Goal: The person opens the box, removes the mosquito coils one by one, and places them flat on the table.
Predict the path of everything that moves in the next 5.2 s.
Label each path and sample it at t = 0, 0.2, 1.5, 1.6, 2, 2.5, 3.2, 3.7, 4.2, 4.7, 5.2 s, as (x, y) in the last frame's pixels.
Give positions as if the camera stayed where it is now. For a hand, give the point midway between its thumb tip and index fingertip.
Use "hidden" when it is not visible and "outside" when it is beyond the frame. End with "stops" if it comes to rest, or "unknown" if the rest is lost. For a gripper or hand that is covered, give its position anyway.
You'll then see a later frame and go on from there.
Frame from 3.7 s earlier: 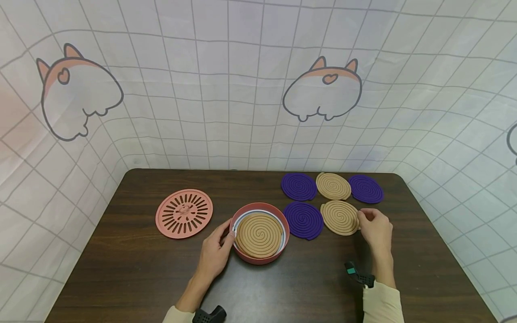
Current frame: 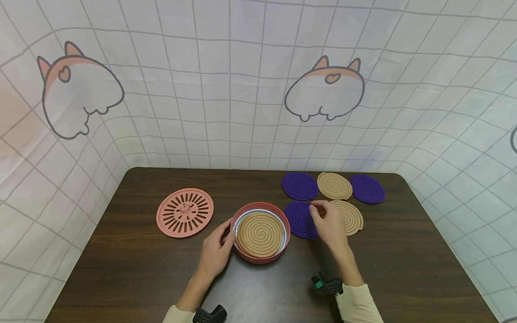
right hand: (308, 204) (306, 204) (292, 209) (290, 209) (285, 210) (280, 212) (276, 216) (273, 219) (272, 221) (269, 223) (268, 223)

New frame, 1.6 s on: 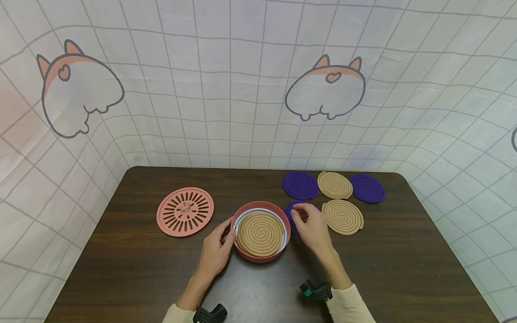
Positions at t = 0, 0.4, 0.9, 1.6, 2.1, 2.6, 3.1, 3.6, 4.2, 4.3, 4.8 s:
right hand: (291, 208) (285, 210) (281, 212) (276, 215) (273, 219) (272, 221) (269, 222) stops

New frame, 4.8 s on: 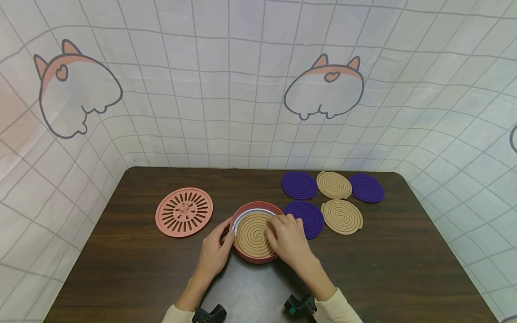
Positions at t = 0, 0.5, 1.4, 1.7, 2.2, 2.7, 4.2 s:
tan mosquito coil: (255, 235) (255, 235) (255, 235) (256, 234) (257, 234) (259, 231) (282, 211)
right hand: (265, 224) (266, 224) (266, 223) (266, 225) (266, 224) (269, 220) (294, 204)

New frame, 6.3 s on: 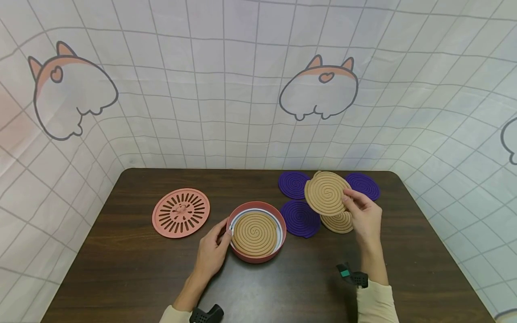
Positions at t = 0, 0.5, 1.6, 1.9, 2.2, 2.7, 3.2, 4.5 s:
tan mosquito coil: (327, 194) (341, 193) (357, 196) (361, 198) (366, 200) (371, 203) (375, 207) (379, 216)
right hand: (339, 192) (351, 192) (366, 196) (370, 198) (374, 201) (378, 202) (382, 206) (385, 218)

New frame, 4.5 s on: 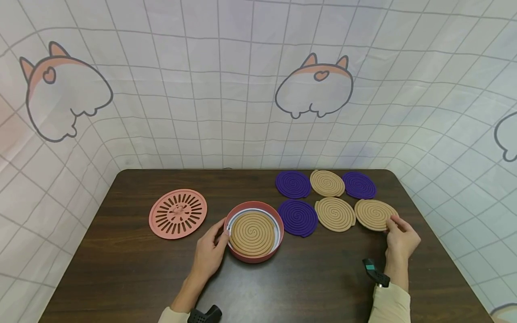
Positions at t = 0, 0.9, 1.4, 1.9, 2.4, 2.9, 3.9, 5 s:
right hand: (382, 215) (379, 217) (384, 219) (385, 219) (387, 220) (390, 216) (385, 209) (371, 199)

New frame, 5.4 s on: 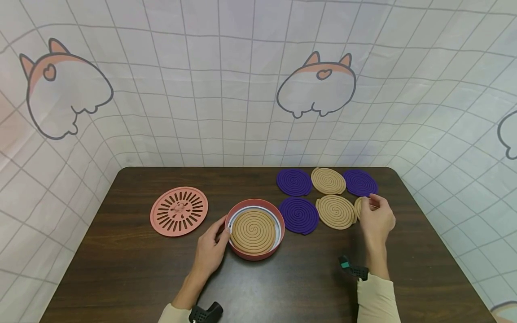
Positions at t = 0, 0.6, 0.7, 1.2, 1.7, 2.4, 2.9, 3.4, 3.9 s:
right hand: (365, 195) (352, 193) (348, 192) (332, 192) (317, 193) (295, 197) (282, 202) (272, 209) (267, 214)

